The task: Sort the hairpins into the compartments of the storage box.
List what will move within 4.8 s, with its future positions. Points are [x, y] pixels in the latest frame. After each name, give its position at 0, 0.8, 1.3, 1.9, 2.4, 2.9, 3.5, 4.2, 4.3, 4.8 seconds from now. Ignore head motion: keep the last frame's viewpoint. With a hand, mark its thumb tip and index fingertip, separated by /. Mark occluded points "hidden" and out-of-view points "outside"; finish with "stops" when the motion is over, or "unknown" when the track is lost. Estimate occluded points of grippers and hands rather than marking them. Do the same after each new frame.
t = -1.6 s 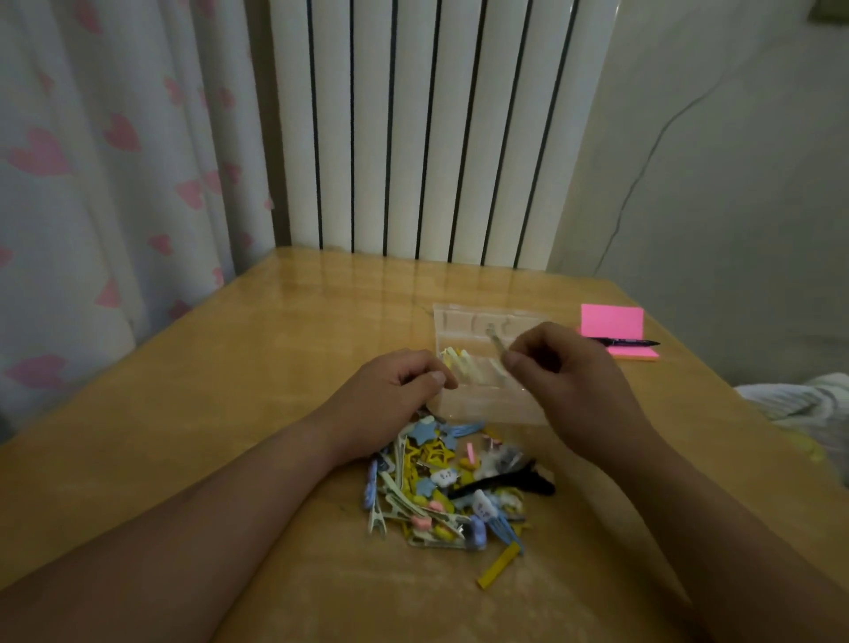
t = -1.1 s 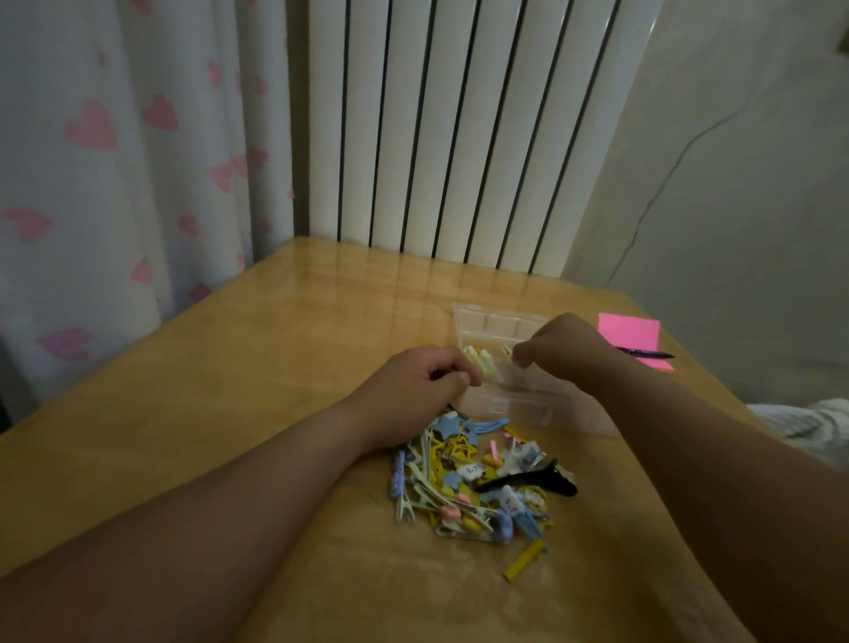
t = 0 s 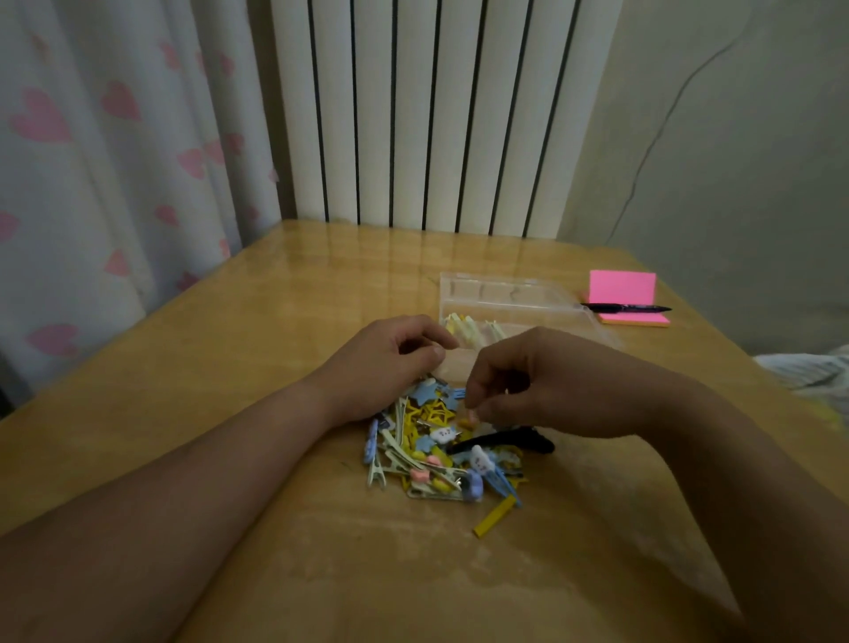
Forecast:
long black hair clip: [507, 439] [459, 407] [500, 421] stops
blue clip with white cartoon charm: [487, 468] [479, 442] [524, 295] [523, 333] stops
light blue star clip: hidden [472, 463] [472, 463] [472, 463] [472, 463] [507, 376] [542, 290] [530, 335] stops
right hand: [477, 409]/[470, 408] [491, 457]/[485, 444] [522, 306]/[531, 309] [520, 313]/[524, 323] [481, 409]/[479, 406] [456, 464]/[473, 453] [541, 282]/[545, 305] [534, 325]/[554, 327] [532, 317]/[554, 327] [503, 394]/[503, 394]

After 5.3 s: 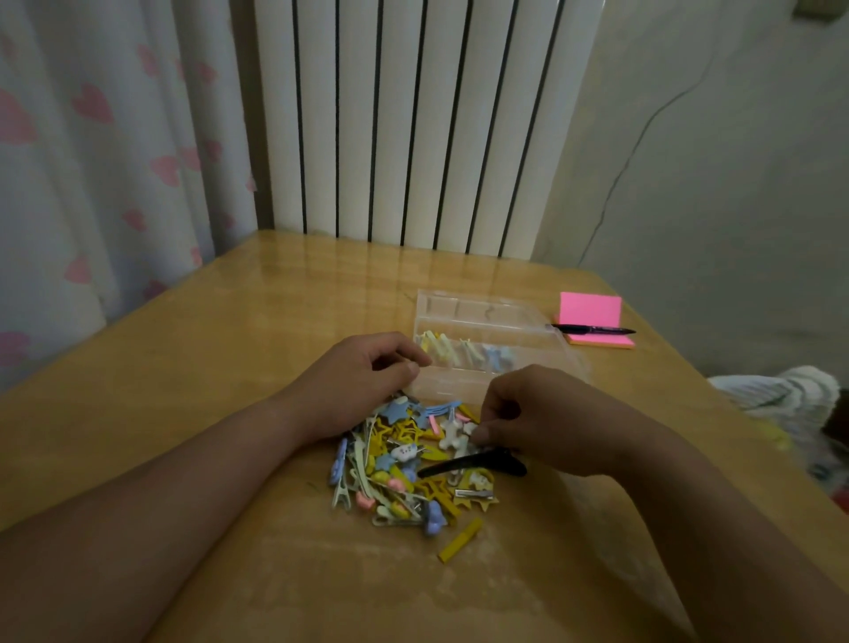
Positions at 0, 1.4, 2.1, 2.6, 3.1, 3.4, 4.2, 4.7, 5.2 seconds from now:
pale blue decorated clip: [478, 435] [517, 355] [514, 357] stops
white flower clip: [452, 435] [452, 435] [452, 435] [447, 443] [449, 419] [530, 317] [508, 349] hidden hidden
right hand: [472, 433]/[485, 432] [507, 337]/[527, 350] [481, 388]/[475, 390] [442, 436]/[449, 419] [454, 421]/[468, 410] [542, 324]/[532, 319] [492, 329]/[509, 340] [508, 325]/[506, 333] [467, 429]/[471, 423]

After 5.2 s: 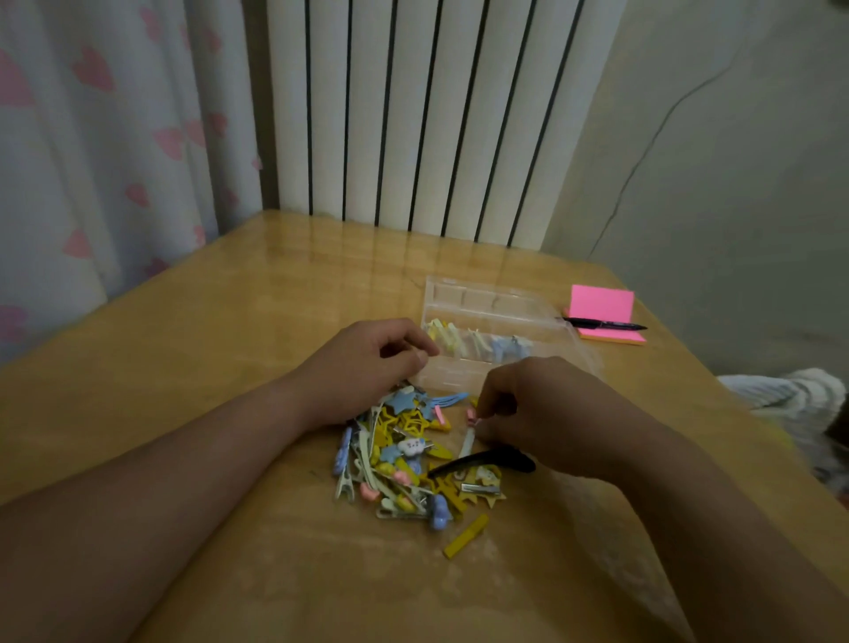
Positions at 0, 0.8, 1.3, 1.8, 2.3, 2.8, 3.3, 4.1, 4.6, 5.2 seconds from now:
long black hair clip: [487, 459] [487, 459] [487, 459] [487, 459] [486, 477] [479, 491] stops
white cartoon face clip: [482, 427] [527, 322] [511, 338] stops
pale green long clip: [467, 444] [467, 444] [467, 444] [467, 444] [463, 454] [450, 453] [547, 322] [544, 343] [544, 346] [545, 352]
periwinkle star clip: [439, 512] [439, 512] [439, 512] [439, 512] [439, 515] [415, 539] stops
left hand: [422, 353]/[436, 355] [423, 352]/[437, 356] [423, 353]/[436, 356] [423, 359]/[434, 357] [423, 358]/[435, 357] [422, 356]/[436, 358] [424, 353]/[436, 356] [424, 351]/[438, 354] [421, 354]/[437, 355] [424, 349]/[438, 328]
right hand: [475, 423]/[479, 416] [526, 319]/[533, 321] [533, 305]/[536, 321] [477, 425]/[472, 422] [473, 450]/[455, 449] [455, 456]/[456, 445] [546, 316]/[545, 306] [538, 334]/[551, 336] [494, 354]/[490, 357] [441, 413]/[442, 410]

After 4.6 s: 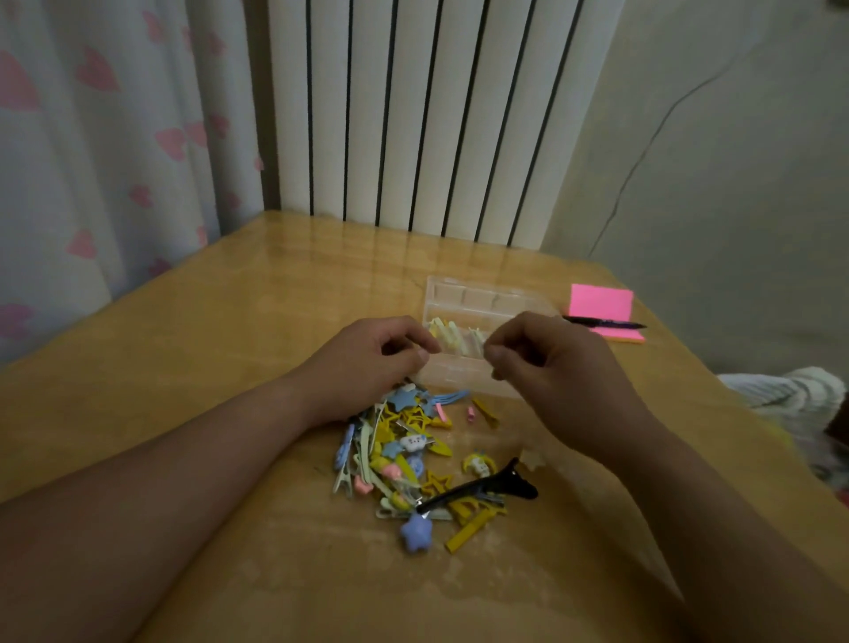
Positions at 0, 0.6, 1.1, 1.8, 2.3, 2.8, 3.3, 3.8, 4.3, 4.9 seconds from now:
yellow clip with pink charm: [440, 416] [438, 419] [569, 336] hidden hidden hidden hidden hidden hidden hidden
mustard yellow bar clip: [486, 411] [486, 411] [486, 411] [486, 411] [530, 366] [569, 326] [565, 343] hidden hidden hidden
left hand: [422, 352]/[438, 353] [425, 347]/[439, 326] [427, 351]/[439, 346] stops
right hand: [494, 352]/[490, 355] [442, 410]/[443, 407] [574, 328]/[576, 331] [505, 367]/[506, 376] [505, 409]/[500, 415] [573, 326]/[576, 329] [567, 331]/[568, 340] [478, 375]/[488, 388] [470, 402]/[476, 409] [489, 366]/[491, 381]

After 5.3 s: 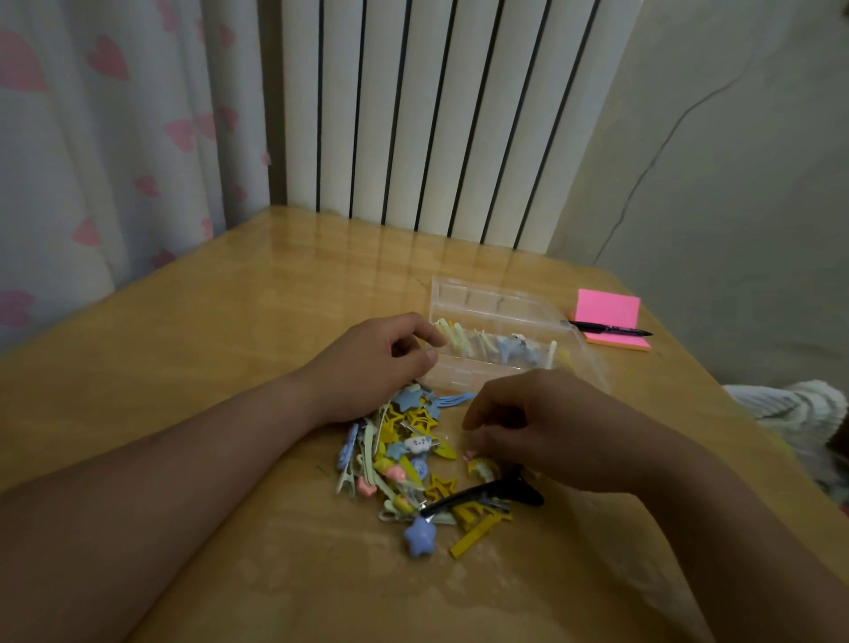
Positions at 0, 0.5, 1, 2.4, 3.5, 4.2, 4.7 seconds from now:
cream star clip: [536, 464] [536, 464] [536, 464] [541, 470] hidden [552, 351] [552, 351]
right hand: [471, 436]/[465, 428] [466, 430]/[476, 440] [557, 324]/[554, 330] [541, 466]/[537, 461] [576, 299]/[563, 299] [463, 399]/[456, 394] [462, 402]/[469, 396]

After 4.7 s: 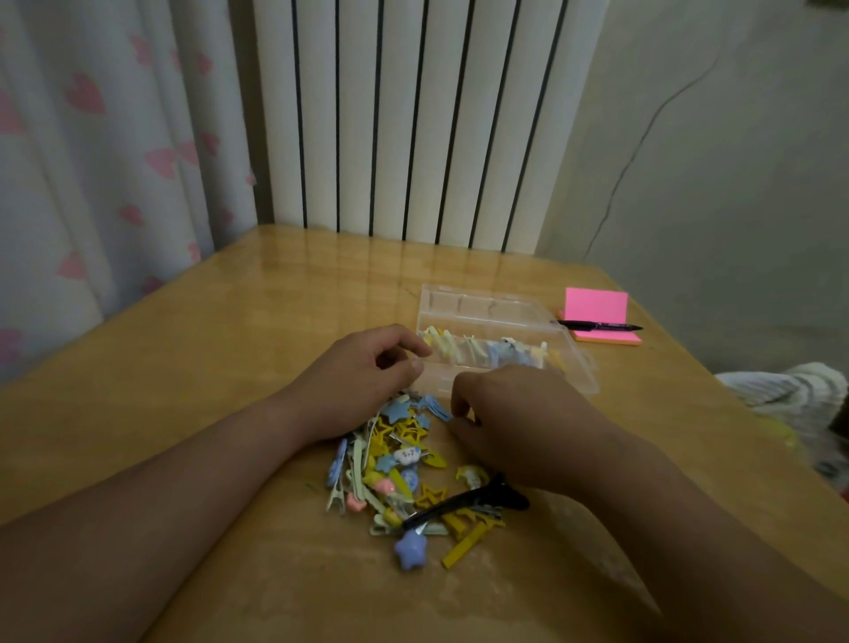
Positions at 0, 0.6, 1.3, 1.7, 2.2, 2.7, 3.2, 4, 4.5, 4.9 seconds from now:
blue snap clip: [436, 408] [542, 312] [543, 364] [543, 364] [543, 364] [543, 364] [543, 364] [543, 364] [543, 364] hidden
yellow alligator clip: [434, 460] [434, 460] [434, 460] [434, 460] [426, 446] [560, 321] [547, 341] [545, 356] stops
yellow clip with white cartoon charm: [471, 476] [471, 476] [471, 476] [471, 476] [471, 476] [471, 476] [471, 476] [471, 476] [472, 482] [486, 391]
right hand: [451, 410]/[459, 403] [562, 323]/[560, 330] [563, 323]/[563, 334] [440, 436]/[438, 431] [429, 456]/[439, 442] [566, 321]/[573, 314] [561, 332]/[555, 333] [462, 445]/[466, 443] [467, 473]/[482, 473] [485, 395]/[482, 392]

